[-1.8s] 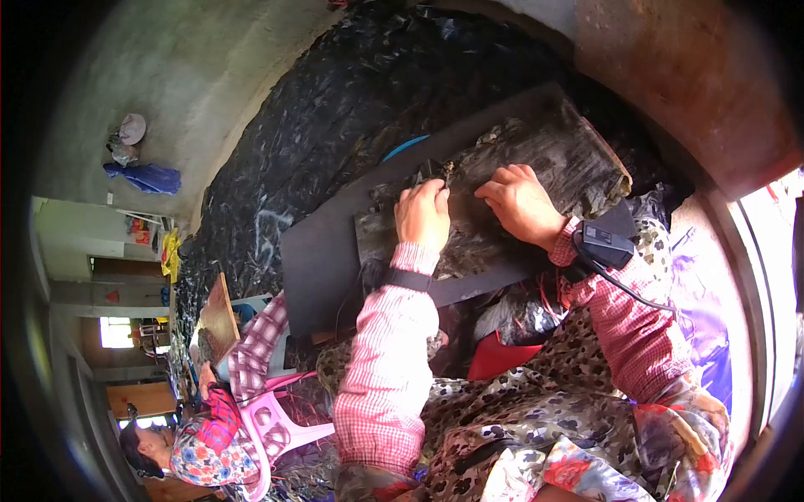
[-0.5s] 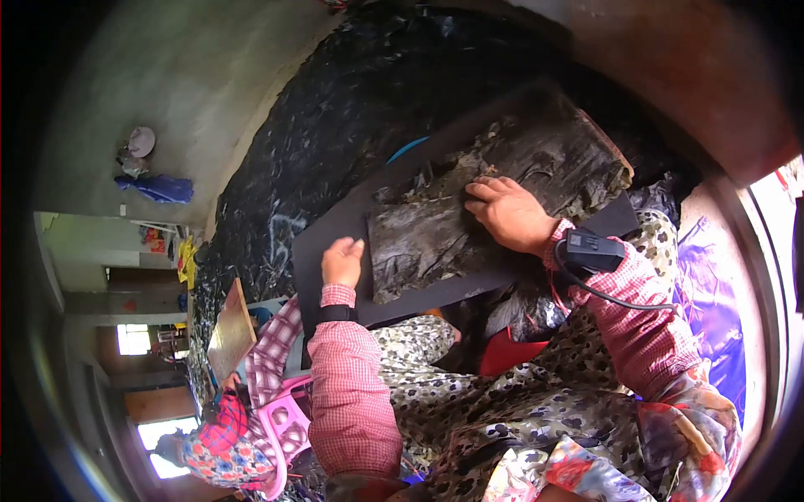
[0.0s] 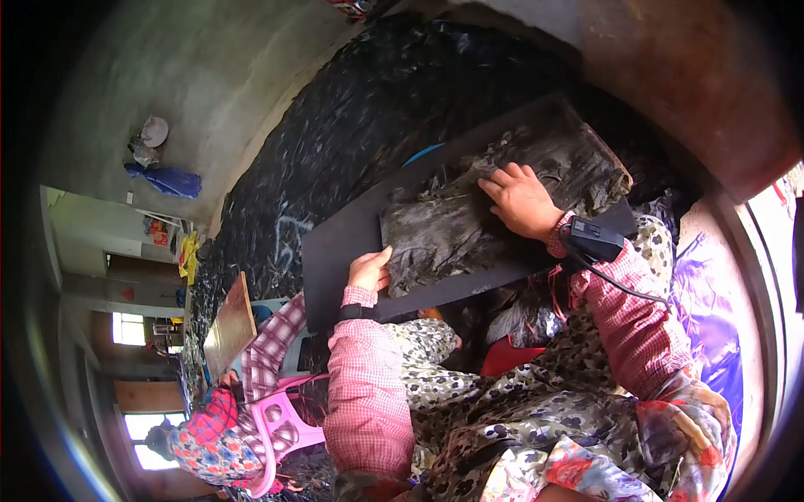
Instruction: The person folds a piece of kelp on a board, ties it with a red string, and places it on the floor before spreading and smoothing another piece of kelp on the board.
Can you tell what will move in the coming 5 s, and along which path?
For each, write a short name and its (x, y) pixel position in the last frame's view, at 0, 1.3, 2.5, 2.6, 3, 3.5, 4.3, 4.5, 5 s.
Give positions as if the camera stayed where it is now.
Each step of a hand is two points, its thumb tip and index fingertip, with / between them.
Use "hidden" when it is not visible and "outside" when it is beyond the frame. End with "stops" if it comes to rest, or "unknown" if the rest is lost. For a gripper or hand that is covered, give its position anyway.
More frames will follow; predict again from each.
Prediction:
dark green kelp sheet: (496, 198) (519, 179) (504, 192) (482, 203) (469, 203) (471, 209) (463, 211) stops
left hand: (390, 247)/(390, 254) (485, 154)/(479, 151) (445, 189)/(438, 182) (402, 205)/(394, 194) (525, 228)/(506, 200) (542, 248)/(521, 206) (460, 261)/(462, 248) (460, 276)/(458, 275) (473, 262)/(469, 263)
right hand: (495, 207)/(484, 186) (555, 124)/(512, 156) (561, 185)/(568, 169) (555, 192)/(559, 190) (548, 193)/(546, 190) (511, 196)/(506, 179) (509, 230)/(497, 192) (506, 224)/(498, 191) (513, 185)/(516, 172)

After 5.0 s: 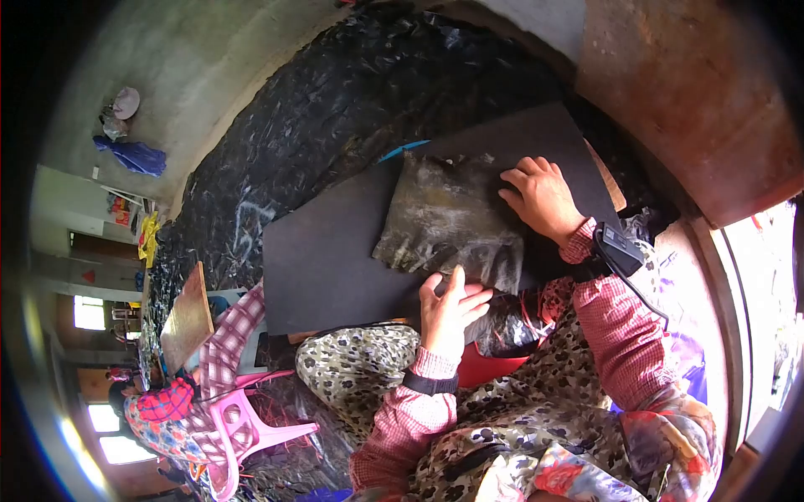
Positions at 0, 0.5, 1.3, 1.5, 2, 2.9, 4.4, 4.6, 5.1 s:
left hand: (459, 272)/(451, 272) (453, 294)/(454, 274) (458, 261)/(442, 230) (458, 265)/(440, 232) (449, 271)/(421, 242) (404, 304)/(399, 295) (389, 300)/(388, 271) (451, 308)/(451, 284) (456, 306)/(454, 281)
right hand: (505, 194)/(510, 180) (532, 207)/(533, 201) (485, 219)/(481, 193) (478, 212)/(473, 184) (432, 194)/(435, 148) (521, 249)/(525, 238) (486, 289)/(484, 273) (481, 284)/(485, 269) (432, 175)/(425, 167)

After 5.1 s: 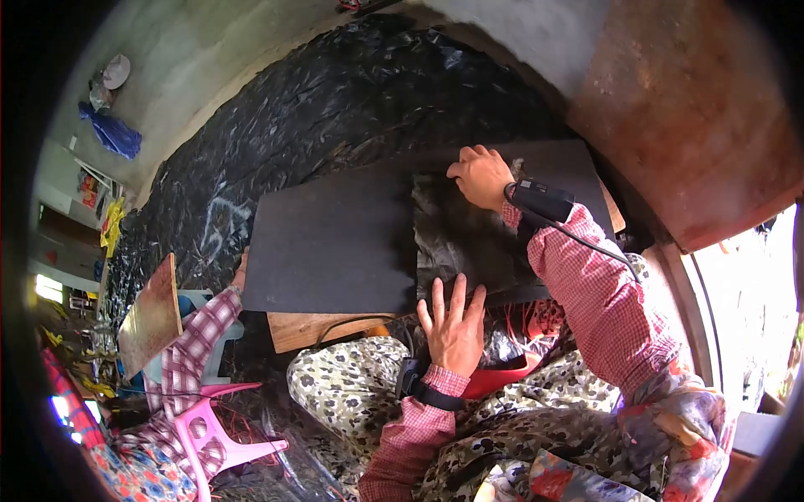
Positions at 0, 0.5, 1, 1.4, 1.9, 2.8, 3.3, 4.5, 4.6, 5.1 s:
left hand: (480, 315)/(480, 291) (473, 316)/(482, 291) (474, 315)/(477, 289) (451, 296)/(450, 271) (478, 287)/(472, 255) (445, 295)/(433, 261) (213, 383)/(202, 371) (497, 303)/(481, 271) (496, 303)/(480, 272) (444, 331)/(432, 309)
right hand: (457, 185)/(450, 178) (516, 146)/(521, 147) (515, 165)/(517, 154) (505, 270)/(492, 248) (464, 218)/(459, 187) (514, 253)/(511, 209) (530, 292)/(527, 279) (456, 200)/(449, 184) (457, 197)/(448, 182) (547, 261)/(538, 259)

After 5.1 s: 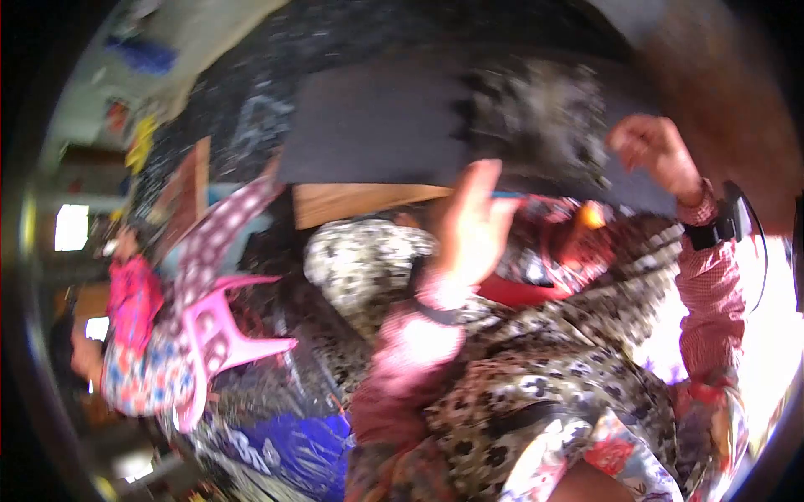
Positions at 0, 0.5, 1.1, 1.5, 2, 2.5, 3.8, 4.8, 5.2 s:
dark green kelp sheet: (534, 123) (534, 123) (534, 123) (534, 123) (534, 123) (534, 123) (534, 123) (543, 108) (544, 104)
red string: hidden hidden hidden (521, 254) (552, 243) (573, 248) (541, 194) (569, 138) (656, 163)
left hand: (503, 204)/(494, 176) (489, 263)/(477, 256) (490, 274)/(480, 268) (497, 264)/(495, 254) (528, 249)/(531, 240) (550, 257)/(546, 222) (492, 179)/(491, 170) (551, 121)/(546, 117) (563, 145)/(557, 139)
right hand: (624, 147)/(614, 146) (559, 243)/(562, 242) (537, 255)/(537, 251) (533, 278)/(524, 275) (570, 250)/(562, 250) (573, 248)/(570, 244) (585, 212)/(583, 205) (611, 152)/(605, 147) (593, 147)/(587, 125)

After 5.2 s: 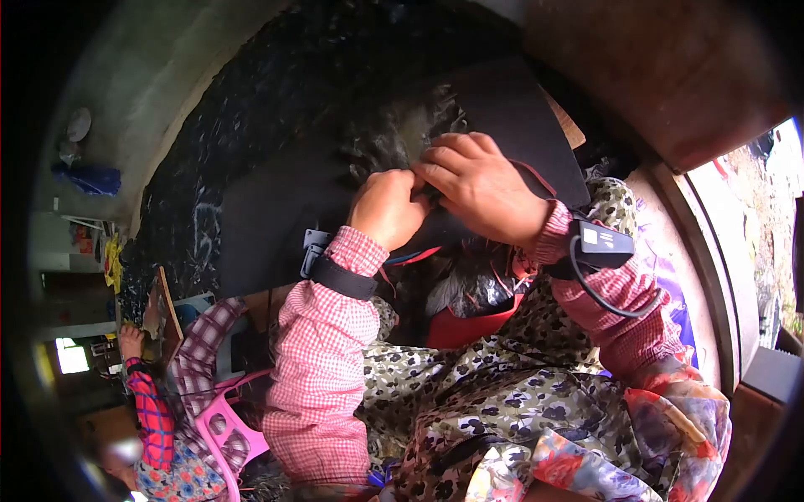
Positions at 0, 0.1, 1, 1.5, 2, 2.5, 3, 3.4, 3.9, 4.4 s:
dark green kelp sheet: (415, 148) (411, 152) (417, 174) (422, 168) (428, 173) (428, 174) (426, 178) (426, 178) (427, 183) (409, 183)
red string: (528, 169) (520, 168) (381, 271) (360, 218) (360, 218) (357, 199) (352, 190) (358, 190) (347, 182) (336, 198)
left hand: (422, 198)/(418, 192) (420, 197)/(417, 189) (367, 204)/(372, 194) (418, 237)/(418, 224) (427, 256)/(431, 242) (343, 198)/(344, 205) (343, 187)/(341, 185) (353, 188)/(352, 185) (344, 170)/(347, 162) (301, 183)/(310, 176)
right hand: (446, 190)/(429, 171) (441, 191)/(429, 178) (469, 199)/(453, 187) (474, 210)/(462, 198) (484, 230)/(478, 218) (471, 238)/(464, 225) (529, 155)/(532, 149) (527, 100)/(524, 91) (429, 133)/(419, 124) (489, 65)/(486, 58)

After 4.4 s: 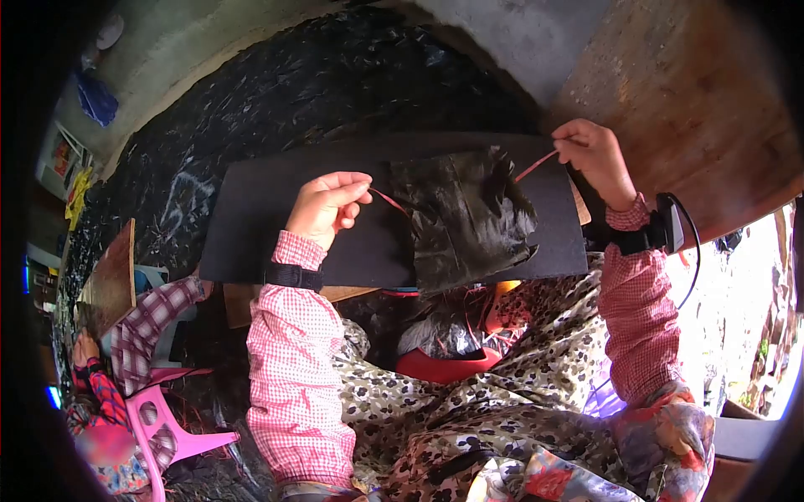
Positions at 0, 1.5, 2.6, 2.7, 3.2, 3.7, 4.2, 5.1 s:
dark green kelp sheet: (465, 218) (460, 212) (438, 213) stops
red string: (402, 210) (395, 207) (384, 209) (399, 199) (405, 213) (397, 205) (399, 211) (414, 206)
left hand: (363, 184)/(369, 181) (360, 194)/(366, 187) (375, 202)/(386, 197) (395, 215)/(402, 206) (399, 218)/(403, 217) (398, 209)/(407, 218) (396, 218)/(401, 220) (407, 201)/(411, 198)
right hand: (556, 145)/(553, 138) (575, 111)/(565, 107) (398, 205)/(400, 212) (398, 205)/(401, 212) (409, 222)/(406, 218) (410, 211)/(417, 202) (420, 218)/(429, 210) (434, 202)/(449, 200)

